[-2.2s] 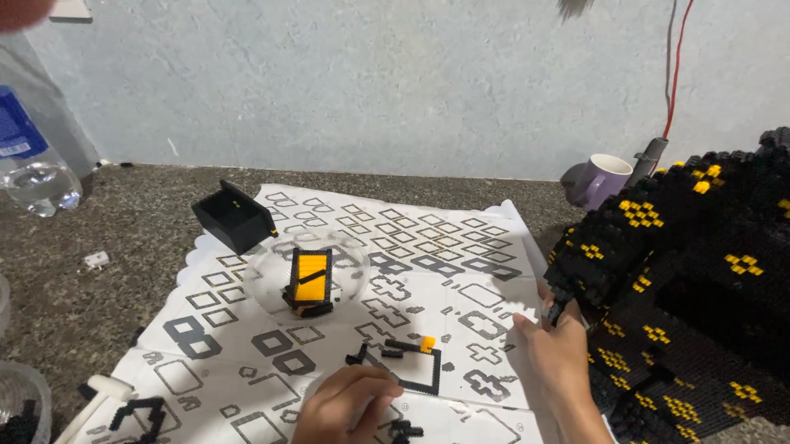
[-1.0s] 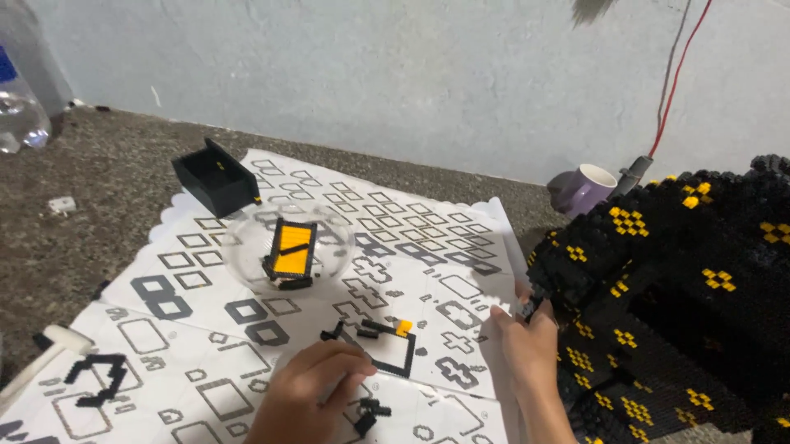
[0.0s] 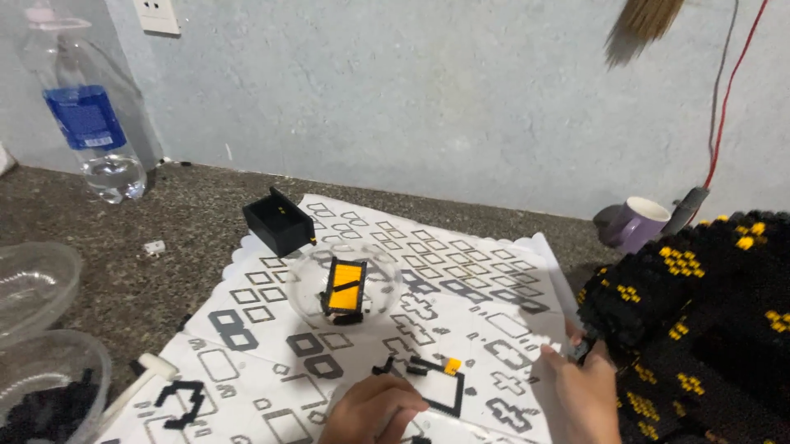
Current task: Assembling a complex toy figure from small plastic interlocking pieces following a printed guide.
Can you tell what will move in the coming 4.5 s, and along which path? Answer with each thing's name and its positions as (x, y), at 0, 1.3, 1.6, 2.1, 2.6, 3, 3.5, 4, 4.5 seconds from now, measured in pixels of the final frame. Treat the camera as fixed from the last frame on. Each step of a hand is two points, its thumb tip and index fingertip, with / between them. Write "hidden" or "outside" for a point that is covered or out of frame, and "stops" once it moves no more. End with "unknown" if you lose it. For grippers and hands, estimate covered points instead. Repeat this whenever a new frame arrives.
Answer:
right hand: (548, 346)/(565, 330) (549, 345)/(566, 333) (544, 341)/(560, 315) (551, 343)/(567, 315) (544, 345)/(566, 321) (542, 339)/(558, 312) (543, 340)/(557, 313) (543, 337)/(564, 317) (542, 341)/(564, 321)

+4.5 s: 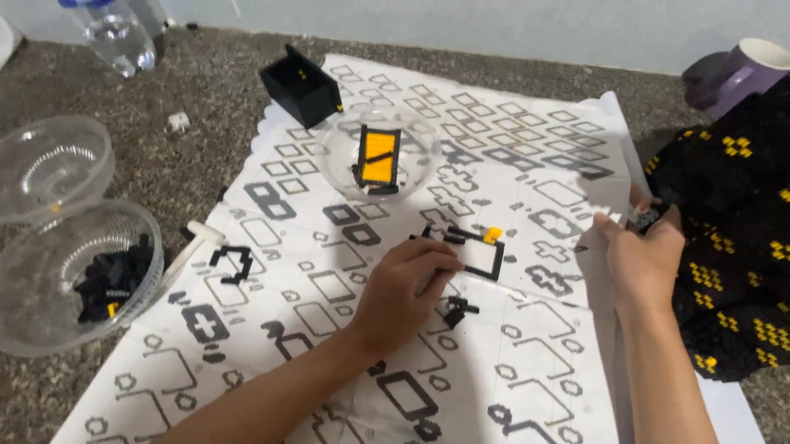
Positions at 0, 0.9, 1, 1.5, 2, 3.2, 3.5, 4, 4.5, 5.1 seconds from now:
left hand: (454, 274)/(461, 266) (442, 293)/(468, 286) (449, 298)/(466, 289) (460, 292)/(467, 286) (442, 286)/(464, 273) (459, 281)/(466, 281) (462, 288)/(469, 281) (471, 303)/(478, 285) (472, 297)/(483, 284) (457, 256)/(463, 237)
right hand: (601, 215)/(631, 195) (604, 219)/(631, 208) (605, 221)/(629, 209) (599, 213)/(627, 212) (603, 218)/(635, 221) (616, 218)/(625, 211) (613, 221)/(630, 220) (613, 212)/(645, 212) (616, 212)/(644, 197) (612, 211)/(641, 199)

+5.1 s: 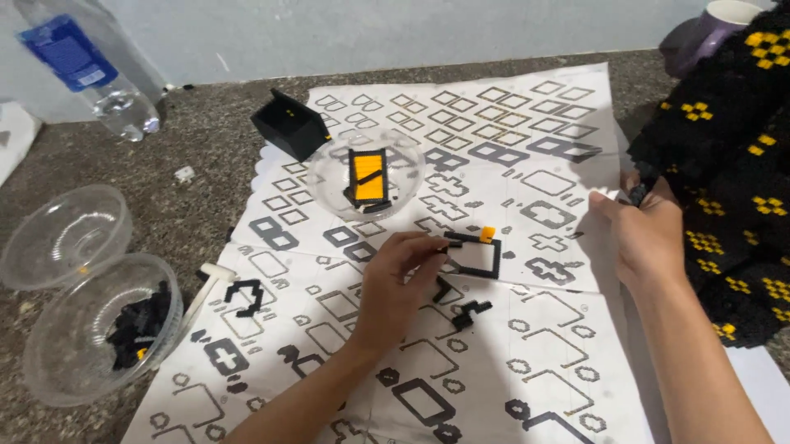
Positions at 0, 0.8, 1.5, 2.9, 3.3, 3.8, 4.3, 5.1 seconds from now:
black brick strip: (639, 191) (642, 190) (641, 190) (643, 188) (616, 180) (507, 236) (493, 229) (477, 241)
left hand: (442, 260)/(445, 240) (439, 266)/(436, 240) (442, 267)/(439, 243) (441, 264)/(439, 240) (444, 260)/(442, 245) (445, 262)/(442, 249) (444, 257)/(441, 242) (459, 255)/(450, 244)
right hand: (594, 191)/(620, 174) (605, 194)/(616, 175) (607, 194)/(619, 177) (607, 194)/(626, 179) (593, 194)/(590, 167) (483, 240)/(482, 249) (475, 235)/(460, 240) (468, 248)/(456, 227)

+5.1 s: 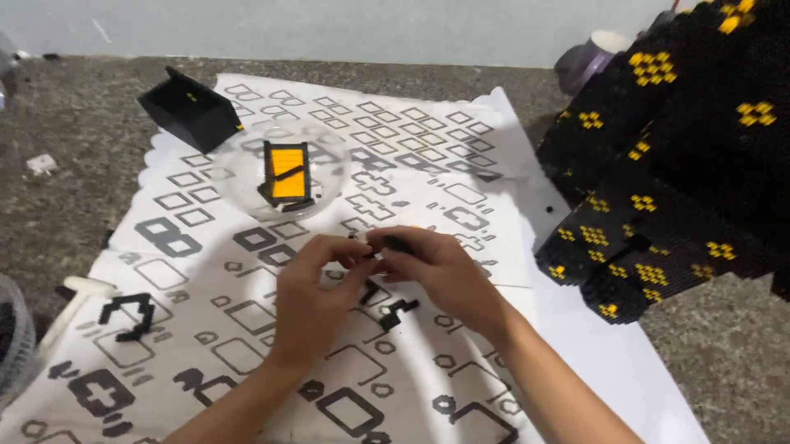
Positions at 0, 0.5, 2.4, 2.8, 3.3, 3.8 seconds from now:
black brick strip: (396, 244) (392, 247) (406, 234) (404, 229) (394, 240) (394, 243)
left hand: (377, 260)/(367, 249) (368, 259)/(362, 248) outside (370, 238)/(367, 222) (374, 251)/(374, 235) (373, 256)/(372, 240)
right hand: (387, 252)/(375, 230) (380, 257)/(362, 235) (396, 244)/(379, 230) (386, 242)/(381, 221) (375, 257)/(373, 230) (371, 257)/(370, 233)

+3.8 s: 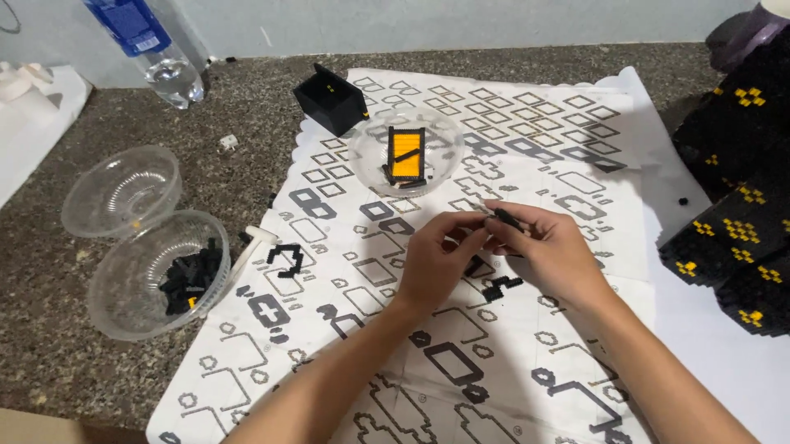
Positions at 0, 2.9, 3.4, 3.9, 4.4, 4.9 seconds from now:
black brick strip: (509, 220) (494, 203) (500, 204) (477, 215) (549, 177) (488, 217)
right hand: (486, 230)/(485, 209) (504, 207)/(485, 206) (503, 206)/(486, 215) (480, 223)/(476, 222) (538, 186)/(537, 184) (478, 231)/(484, 219)

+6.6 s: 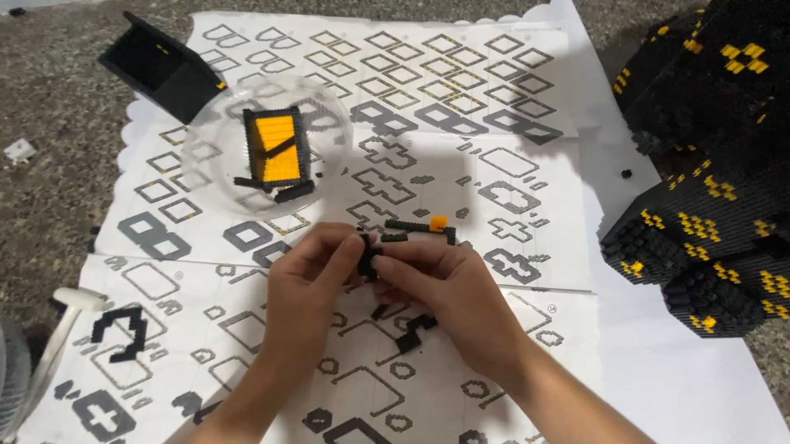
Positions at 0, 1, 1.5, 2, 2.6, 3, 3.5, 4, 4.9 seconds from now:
black brick strip: (367, 255) (351, 247) (344, 236) (355, 234) (373, 240) (381, 247) (373, 250) (375, 257) (366, 279)
small black brick: hidden (374, 254) (380, 248) (388, 240) (386, 240) hidden hidden hidden hidden
left hand: (357, 240)/(368, 249) (339, 229)/(356, 244) (334, 230)/(351, 209) (357, 250)/(356, 209) (376, 261)/(366, 225) (377, 273)/(365, 235) (367, 277)/(359, 246) (367, 287)/(358, 261) (351, 303)/(339, 289)
right hand: (378, 265)/(369, 251) (376, 264)/(372, 254) (388, 251)/(381, 235) (392, 255)/(385, 229) (388, 254)/(396, 227) (389, 253)/(400, 223) (386, 260)/(391, 229) (383, 272)/(391, 234) (374, 283)/(382, 248)

